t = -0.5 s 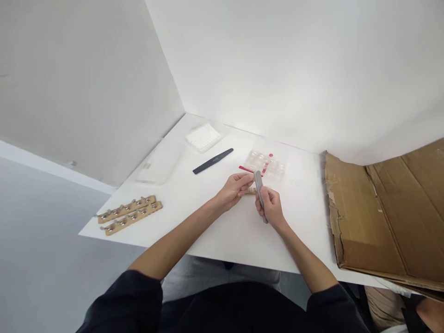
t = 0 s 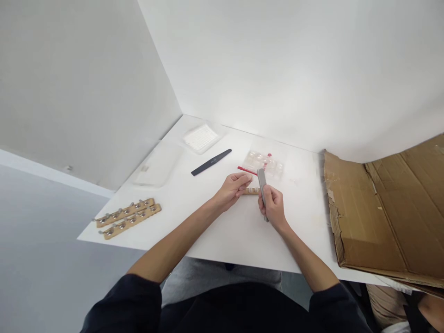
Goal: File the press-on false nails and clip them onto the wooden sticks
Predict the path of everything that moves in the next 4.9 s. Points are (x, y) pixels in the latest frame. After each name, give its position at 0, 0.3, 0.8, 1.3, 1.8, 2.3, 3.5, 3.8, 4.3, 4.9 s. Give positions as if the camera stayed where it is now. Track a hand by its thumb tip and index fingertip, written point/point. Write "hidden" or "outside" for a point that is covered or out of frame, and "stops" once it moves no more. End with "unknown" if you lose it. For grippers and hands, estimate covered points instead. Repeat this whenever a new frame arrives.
small press-on false nail: (252, 178) (252, 178) (252, 176) (254, 180) (259, 186) (257, 184) (252, 178) stops
left hand: (257, 176)/(247, 186) (257, 176)/(247, 187) (253, 176)/(251, 182) (256, 179)/(254, 185) (259, 184)/(258, 190) (258, 181)/(255, 186) stops
right hand: (263, 186)/(259, 200) (262, 187)/(259, 201) (263, 185)/(258, 199) (260, 186)/(259, 191) (259, 186)/(263, 192) (261, 185)/(259, 193) (260, 187)/(261, 202) (262, 185)/(259, 199) stops

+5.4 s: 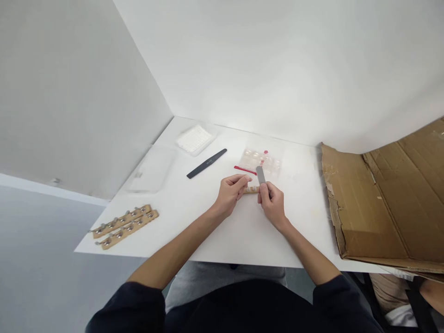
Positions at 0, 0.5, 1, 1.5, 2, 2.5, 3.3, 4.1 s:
small press-on false nail: (250, 179) (251, 179) (255, 183) (258, 186) (259, 185) (260, 185) (255, 182) (253, 181)
left hand: (252, 177)/(249, 184) (252, 177)/(249, 185) (258, 183)/(255, 188) (259, 183)/(258, 188) (260, 187)/(258, 182) (259, 187)/(261, 185) (257, 181)/(254, 186) (256, 180)/(252, 185)
right hand: (260, 185)/(260, 199) (259, 186)/(262, 199) (273, 175)/(266, 185) (260, 185)/(263, 189) (260, 182)/(264, 190) (260, 183)/(261, 188) (267, 178)/(261, 184) (263, 181)/(264, 189)

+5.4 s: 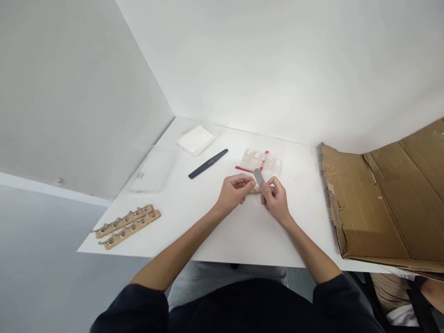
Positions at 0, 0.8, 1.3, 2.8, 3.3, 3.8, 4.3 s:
grey nail buffer file: (264, 188) (265, 188) (264, 187) (263, 188) (268, 185) (272, 187) (273, 186)
small press-on false nail: (255, 182) (254, 184) (253, 182) (252, 179) (253, 180) (257, 184) (263, 187)

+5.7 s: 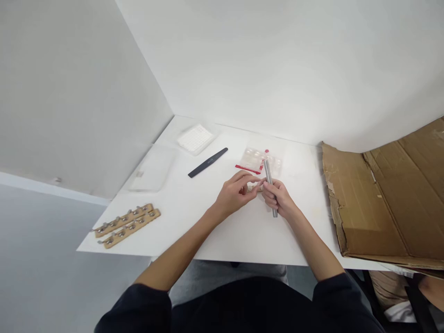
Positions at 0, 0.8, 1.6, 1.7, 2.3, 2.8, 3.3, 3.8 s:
grey nail buffer file: (271, 188) (282, 179) (281, 179) (281, 180) (281, 179) (290, 187) hidden hidden
small press-on false nail: (262, 183) (243, 186) (243, 186) (243, 187) (245, 186) (242, 188) (242, 188) hidden
left hand: (256, 185)/(259, 182) (244, 188)/(242, 188) (244, 188)/(242, 188) (244, 187)/(242, 186) (245, 185)/(243, 184) (237, 173)/(230, 180) (235, 167)/(233, 173) (236, 165)/(234, 182)
right hand: (263, 181)/(260, 186) (276, 171)/(273, 173) (275, 172)/(272, 174) (275, 172)/(272, 174) (274, 172)/(272, 174) (284, 183)/(288, 182) (262, 195)/(264, 177) (261, 195)/(257, 181)

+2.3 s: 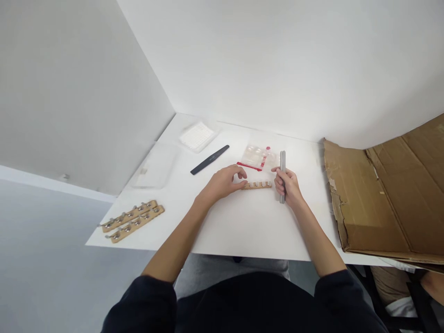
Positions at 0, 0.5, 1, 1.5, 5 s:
grey nail buffer file: (282, 176) (292, 183) hidden hidden (302, 208)
left hand: (246, 182)/(244, 181) (238, 170)/(232, 177) (236, 164)/(234, 170) (237, 162)/(236, 179) (248, 183)/(247, 186)
right hand: (276, 169)/(273, 171) (285, 180)/(289, 179) (263, 192)/(266, 174) (262, 193)/(258, 178) (338, 211)/(336, 205)

